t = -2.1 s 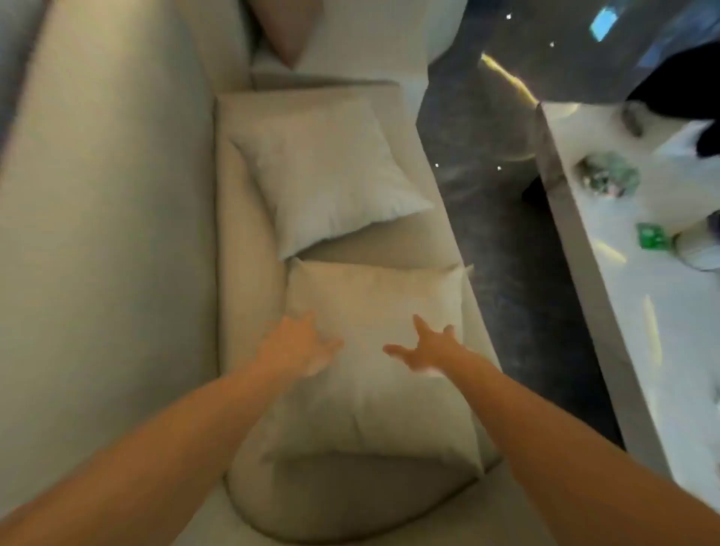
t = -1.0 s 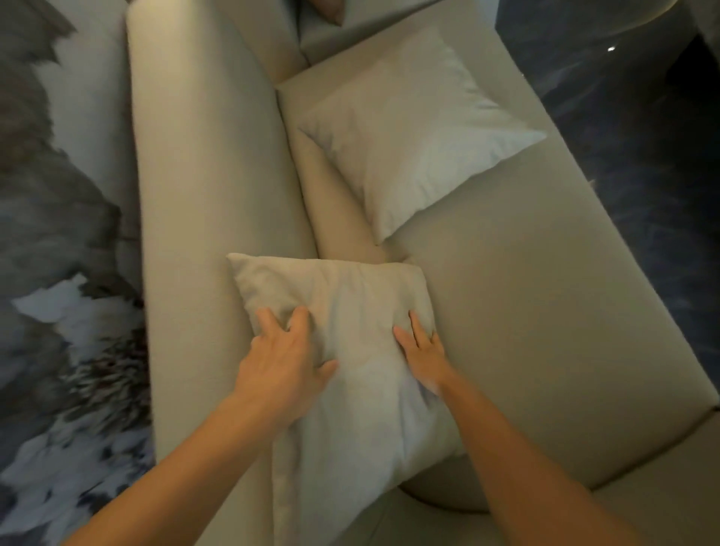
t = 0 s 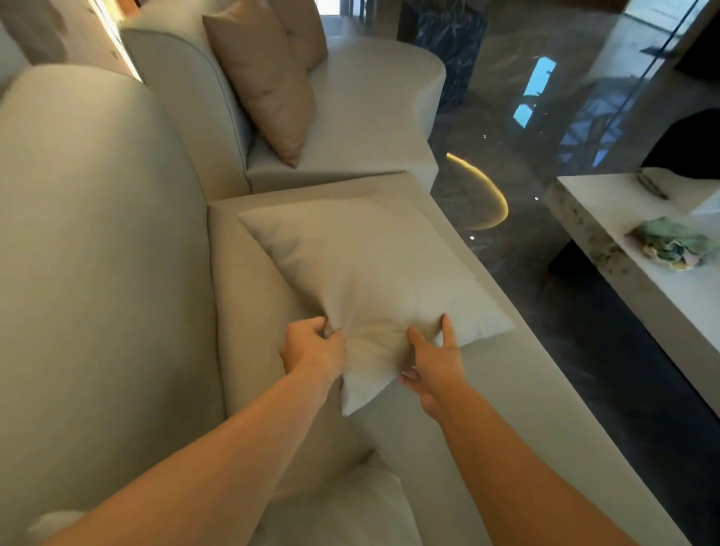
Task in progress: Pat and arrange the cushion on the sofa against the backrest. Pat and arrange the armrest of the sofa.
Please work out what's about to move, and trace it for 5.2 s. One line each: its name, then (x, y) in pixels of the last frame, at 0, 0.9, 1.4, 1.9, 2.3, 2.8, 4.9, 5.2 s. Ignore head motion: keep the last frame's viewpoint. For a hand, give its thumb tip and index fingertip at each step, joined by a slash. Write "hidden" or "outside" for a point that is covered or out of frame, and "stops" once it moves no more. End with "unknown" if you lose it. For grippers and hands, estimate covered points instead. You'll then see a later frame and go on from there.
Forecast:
light grey square cushion: (371, 281) (200, 271) (200, 281) stops
left hand: (341, 333)/(341, 335) (97, 459)/(103, 391) unknown
right hand: (410, 327)/(441, 314) (274, 532)/(260, 540) unknown

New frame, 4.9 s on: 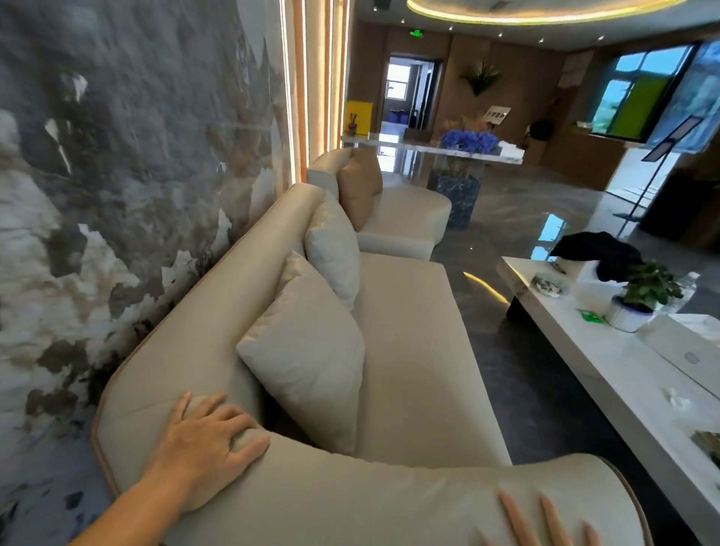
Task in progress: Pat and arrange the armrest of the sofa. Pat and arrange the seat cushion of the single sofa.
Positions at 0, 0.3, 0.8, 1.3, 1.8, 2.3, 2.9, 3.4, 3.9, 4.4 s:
beige curved sofa section: (394, 371) (400, 365) (400, 350) (398, 323) (393, 307) (392, 305) (372, 323) stops
left hand: (265, 435)/(259, 430) (296, 437)/(284, 420) (321, 406)/(310, 393) (328, 356)/(319, 350) (330, 327)/(320, 325) (329, 326)/(317, 323) outside unknown

